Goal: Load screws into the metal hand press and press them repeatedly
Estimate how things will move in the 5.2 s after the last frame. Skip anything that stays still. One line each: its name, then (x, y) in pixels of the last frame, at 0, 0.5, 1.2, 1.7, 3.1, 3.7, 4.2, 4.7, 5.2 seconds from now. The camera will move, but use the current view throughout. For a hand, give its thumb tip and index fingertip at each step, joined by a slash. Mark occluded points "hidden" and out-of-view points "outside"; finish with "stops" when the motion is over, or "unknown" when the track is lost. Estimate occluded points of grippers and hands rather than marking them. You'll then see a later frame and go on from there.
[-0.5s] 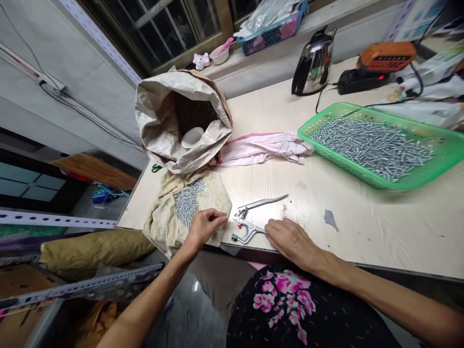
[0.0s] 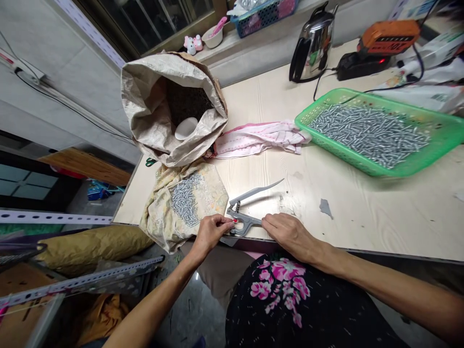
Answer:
metal hand press pliers: (245, 217) (245, 217) (244, 217) (256, 224) (242, 210) (240, 224) (248, 215) stops
left hand: (235, 223)/(232, 225) (236, 225)/(232, 229) (236, 223)/(231, 230) (258, 228)/(262, 205) (289, 247)/(283, 220) (287, 252)/(279, 230) (201, 177)/(199, 180) (199, 182)/(203, 184) (233, 219)/(232, 221)
right hand: (270, 225)/(267, 232) (268, 225)/(266, 232) (267, 224)/(259, 196) (268, 224)/(259, 198) (270, 184)/(272, 185) (227, 212)/(227, 215) unknown

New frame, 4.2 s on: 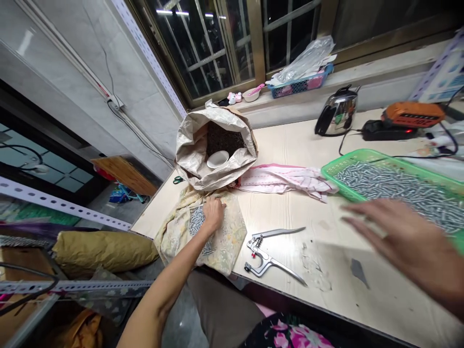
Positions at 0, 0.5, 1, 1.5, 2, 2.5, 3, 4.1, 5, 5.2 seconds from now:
metal hand press pliers: (265, 255) (265, 254) (263, 255) (263, 256) (261, 255) (262, 256) (282, 258) (261, 253) (265, 259) (265, 259)
left hand: (223, 203)/(221, 205) (221, 208)/(223, 210) (253, 255)/(249, 257) (253, 260)/(247, 264) (255, 263)/(245, 269) (254, 262)/(248, 263) (286, 270)/(290, 246) (318, 323)/(311, 279) (216, 212)/(213, 215) (215, 210)/(215, 213)

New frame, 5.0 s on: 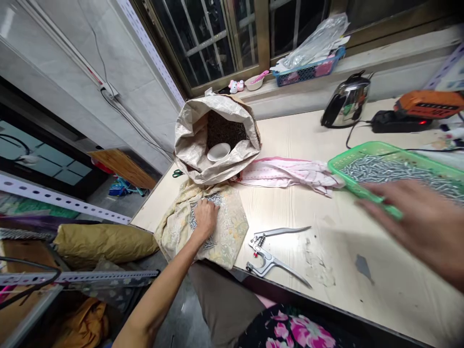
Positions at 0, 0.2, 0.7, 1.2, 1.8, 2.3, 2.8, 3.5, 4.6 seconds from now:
metal hand press pliers: (267, 255) (267, 255) (269, 252) (269, 253) (270, 252) (272, 251) (272, 252) (291, 250) (267, 247)
left hand: (217, 206)/(214, 209) (216, 205)/(216, 208) (253, 251)/(252, 250) (255, 257)/(252, 260) (257, 257)/(250, 262) (255, 256)/(250, 261) (262, 259)/(258, 256) (291, 256)/(285, 253) (303, 308)/(293, 282)
right hand: (351, 219)/(337, 204) (296, 263)/(291, 256) (286, 263)/(285, 271) (289, 265)/(285, 272) (285, 262)/(286, 266) (289, 268)/(283, 229) (291, 264)/(283, 238) (297, 254)/(298, 259) (253, 257)/(256, 258)

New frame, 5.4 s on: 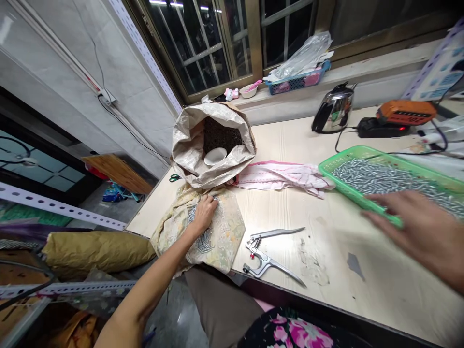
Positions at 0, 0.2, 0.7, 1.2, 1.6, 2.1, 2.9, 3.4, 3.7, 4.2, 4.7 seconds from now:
metal hand press pliers: (263, 256) (263, 256) (263, 254) (265, 253) (268, 253) (268, 253) (271, 255) (286, 264) (298, 251) (294, 232) (273, 238)
left hand: (216, 204)/(217, 206) (219, 202)/(219, 205) (221, 199)/(222, 201) (229, 215)/(229, 216) (258, 257)/(250, 260) (255, 259)/(245, 264) (256, 262)/(244, 266) (280, 274)/(287, 244) (288, 261)/(291, 236) (290, 238)/(284, 233) (313, 280)/(310, 252)
right hand: (366, 213)/(359, 201) (297, 263)/(292, 256) (276, 263)/(276, 263) (279, 265)/(277, 263) (279, 265)/(278, 263) (280, 264)/(280, 265) (284, 269)/(279, 232) (286, 269)/(282, 234) (298, 262)/(298, 243) (298, 234)/(297, 238) (303, 222)/(303, 220)

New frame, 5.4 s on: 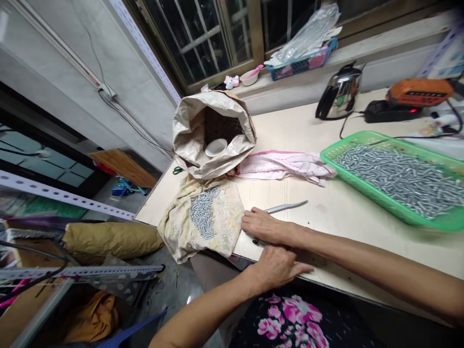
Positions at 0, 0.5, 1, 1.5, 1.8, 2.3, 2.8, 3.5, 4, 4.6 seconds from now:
metal hand press pliers: (265, 222) (271, 227) (275, 224) (275, 226) (273, 228) (271, 228) (271, 231) (288, 229) (288, 232) (265, 234)
small silver screw: hidden hidden hidden (254, 218) (259, 231) (257, 237) (257, 240) hidden hidden hidden
left hand: (314, 276)/(303, 248) (222, 189)/(220, 193) (227, 189)/(224, 194) (255, 218)/(253, 219) (260, 232)/(257, 235) (262, 238)/(253, 242) (260, 239)/(252, 245) (283, 241)/(287, 218) (284, 237)/(282, 228) (309, 274)/(308, 247)
right hand: (246, 228)/(247, 231) (356, 179)/(355, 174) (290, 237)/(286, 237) (288, 234)/(286, 240) (288, 232)/(287, 241) (285, 235)/(287, 238) (287, 244)/(281, 210) (293, 244)/(294, 225) (294, 235)/(294, 232) (289, 207)/(291, 209)

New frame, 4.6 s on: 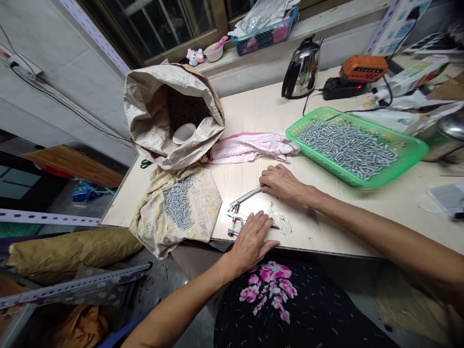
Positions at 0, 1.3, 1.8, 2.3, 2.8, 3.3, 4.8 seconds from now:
left hand: (278, 243)/(277, 220) (269, 231)/(275, 216) (266, 229)/(273, 216) (270, 231)/(275, 216) (194, 193)/(197, 195) (195, 182)/(196, 186) (237, 223)/(228, 228)
right hand: (259, 187)/(262, 188) (344, 141)/(349, 133) (313, 128)/(307, 128) (347, 142)/(334, 139) (262, 213)/(252, 192) (253, 227)/(252, 208) (255, 218)/(256, 222)

